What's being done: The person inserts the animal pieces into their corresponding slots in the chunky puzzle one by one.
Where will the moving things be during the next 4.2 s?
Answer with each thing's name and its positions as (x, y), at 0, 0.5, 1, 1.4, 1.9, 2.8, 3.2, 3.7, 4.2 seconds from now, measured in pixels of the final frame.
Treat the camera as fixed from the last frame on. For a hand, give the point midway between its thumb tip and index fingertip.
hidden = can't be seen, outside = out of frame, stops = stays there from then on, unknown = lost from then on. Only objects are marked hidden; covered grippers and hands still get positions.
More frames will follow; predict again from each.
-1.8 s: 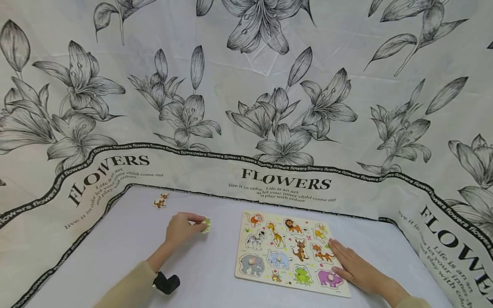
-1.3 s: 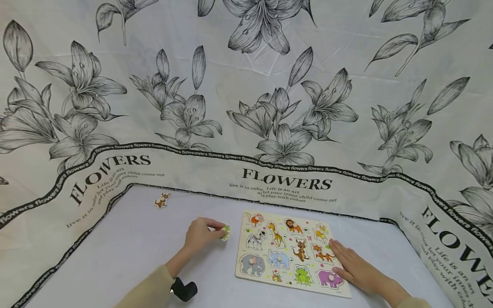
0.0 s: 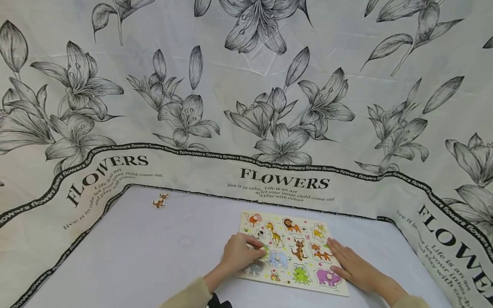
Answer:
green frog puzzle piece: (264, 253) (278, 258) (290, 264) (297, 269) (302, 275) (305, 277) stops
left hand: (273, 248) (287, 253) (299, 257) (305, 263) (310, 268) stops

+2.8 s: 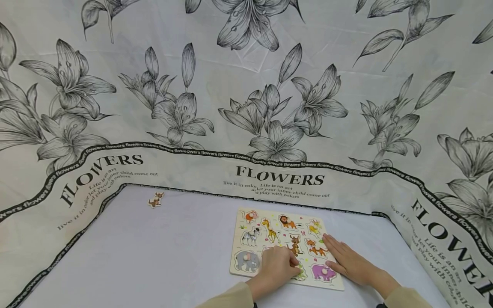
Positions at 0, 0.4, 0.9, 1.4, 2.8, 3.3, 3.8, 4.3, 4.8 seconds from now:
left hand: (308, 266) (306, 265) (307, 266) (307, 267) (279, 250) (253, 238) (229, 229) (207, 221) (186, 211)

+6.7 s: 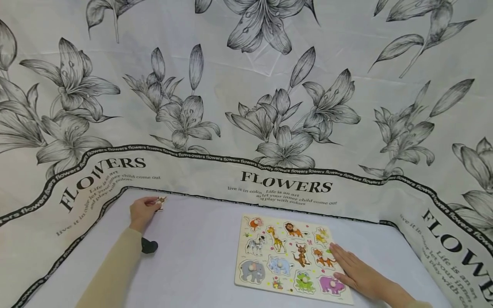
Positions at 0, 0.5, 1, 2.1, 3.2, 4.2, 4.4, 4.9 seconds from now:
brown kangaroo puzzle piece: (160, 203) (160, 203) (160, 204) (162, 202) (188, 215) (225, 227) (234, 229) (257, 237)
left hand: (167, 202) (168, 202) (167, 203) (169, 201) (195, 212) (233, 224) (242, 226) (264, 232)

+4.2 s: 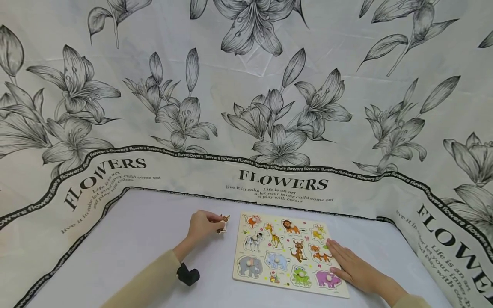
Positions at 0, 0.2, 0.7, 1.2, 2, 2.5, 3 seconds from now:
brown kangaroo puzzle piece: (223, 223) (230, 225) (252, 232) (274, 240) (297, 249) stops
left hand: (231, 221) (239, 223) (261, 229) (282, 235) (303, 245) (308, 248) (308, 248)

